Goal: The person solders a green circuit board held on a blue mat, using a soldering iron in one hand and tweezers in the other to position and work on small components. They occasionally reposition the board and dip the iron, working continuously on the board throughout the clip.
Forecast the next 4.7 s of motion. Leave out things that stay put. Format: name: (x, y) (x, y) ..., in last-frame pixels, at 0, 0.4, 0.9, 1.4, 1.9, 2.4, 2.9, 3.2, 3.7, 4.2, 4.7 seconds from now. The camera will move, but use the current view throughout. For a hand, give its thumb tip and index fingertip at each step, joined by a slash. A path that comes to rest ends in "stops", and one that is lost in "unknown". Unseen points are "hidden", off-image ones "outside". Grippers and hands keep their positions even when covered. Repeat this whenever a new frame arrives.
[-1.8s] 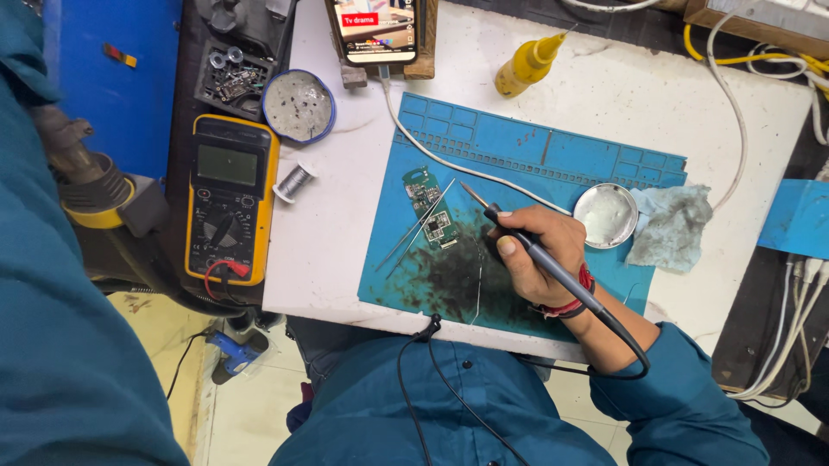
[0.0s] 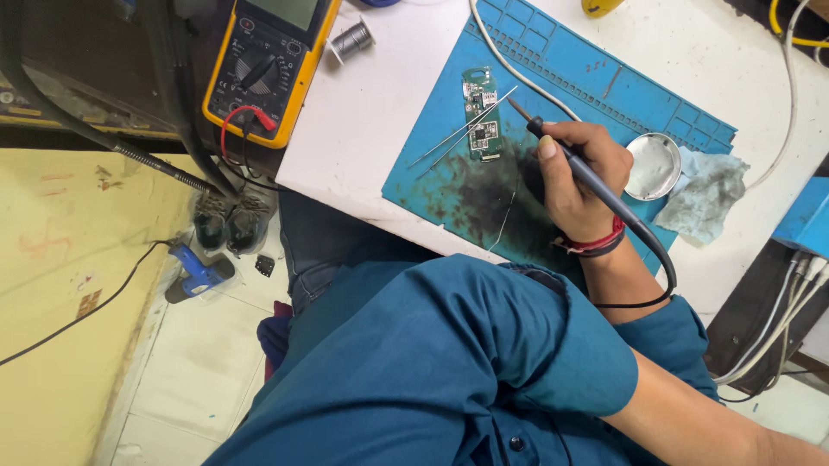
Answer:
soldering iron with grey handle: (573, 160) (583, 159) (551, 175) (516, 196) (559, 167) (574, 170) (559, 188) (557, 189) stops
metal tweezers: (466, 126) (466, 126) (466, 126) (410, 62) (457, 102) (413, 87) (426, 108) stops
left hand: outside outside (456, 149)/(451, 115) (406, 93)/(415, 78) (452, 111)/(473, 91) (434, 112)/(440, 93) (452, 121)/(451, 109) (457, 123)/(457, 111) stops
right hand: (549, 139)/(552, 129) (556, 137)/(563, 114) (524, 152)/(531, 137) (502, 184)/(494, 163) (532, 153)/(544, 129) (543, 148)/(554, 133) (526, 166)/(529, 165) stops

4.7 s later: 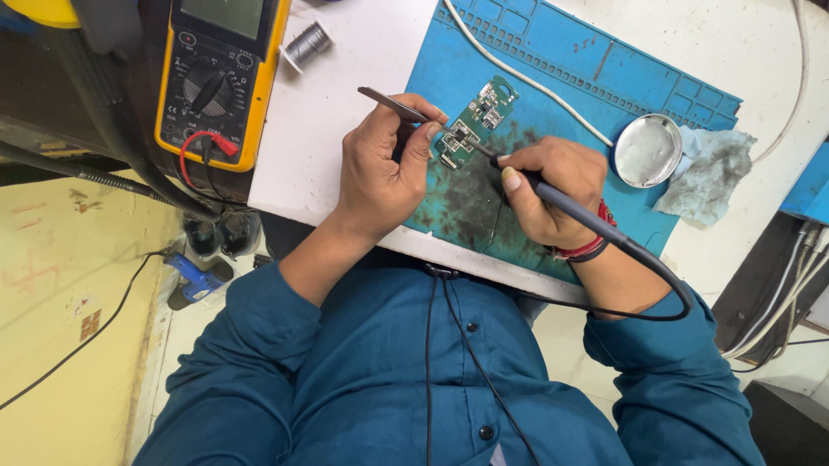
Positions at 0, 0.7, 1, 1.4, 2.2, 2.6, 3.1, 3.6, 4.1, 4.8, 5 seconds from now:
soldering iron with grey handle: (545, 192) (545, 191) (545, 192) (547, 190) (547, 188) (547, 187) (548, 185) (508, 163) (541, 169) (544, 196) (544, 196)
green circuit board: (475, 122) (475, 122) (475, 122) (475, 122) (475, 122) (475, 122) (475, 122) (470, 130) (477, 151) stops
right hand: (511, 167)/(516, 164) (507, 168)/(511, 165) (508, 167)/(511, 165) (508, 167)/(512, 163) (510, 164)/(514, 161) (509, 164)/(513, 160) (510, 163)/(513, 160) (483, 159)/(487, 112) (504, 151)/(532, 115) (503, 168)/(506, 163) (502, 169)/(506, 162)

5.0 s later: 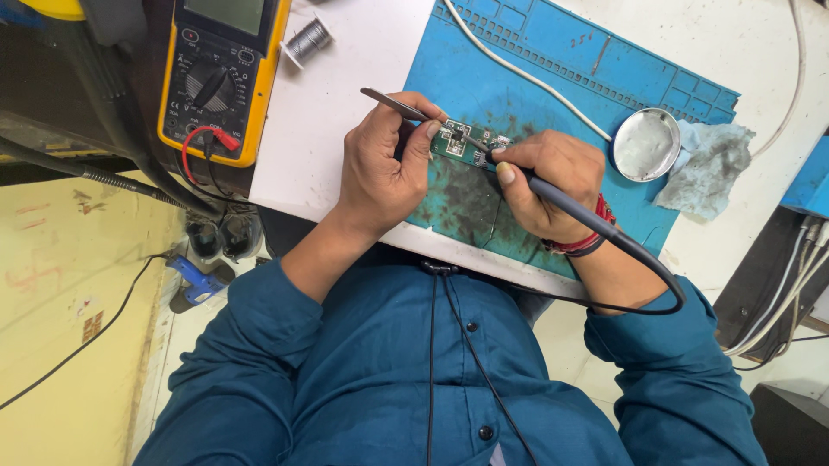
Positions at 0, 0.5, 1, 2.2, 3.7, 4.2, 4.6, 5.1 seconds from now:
soldering iron with grey handle: (543, 189) (544, 186) (545, 186) (545, 185) (553, 167) (549, 181) stops
metal tweezers: (404, 109) (404, 108) (403, 107) (403, 109) (415, 122) stops
right hand: (501, 162)/(504, 156) (503, 160)/(506, 155) (504, 159)/(508, 155) (507, 156)/(510, 154) (508, 143)/(524, 123) (509, 154)/(515, 154) stops

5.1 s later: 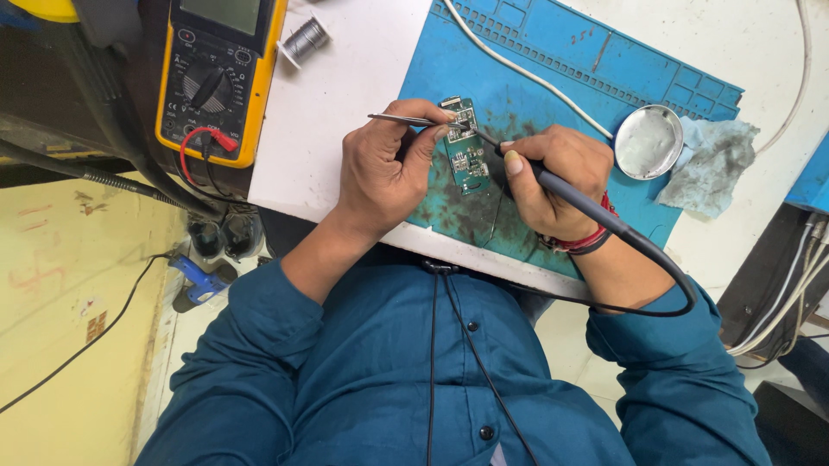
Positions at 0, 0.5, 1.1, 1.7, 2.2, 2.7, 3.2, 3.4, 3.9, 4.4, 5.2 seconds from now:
right hand: (513, 152)/(517, 153) (512, 149)/(517, 151) (511, 151)/(516, 153) (510, 152)/(513, 152) (510, 149)/(512, 147) (509, 150)/(512, 150) (506, 148)/(508, 144) stops

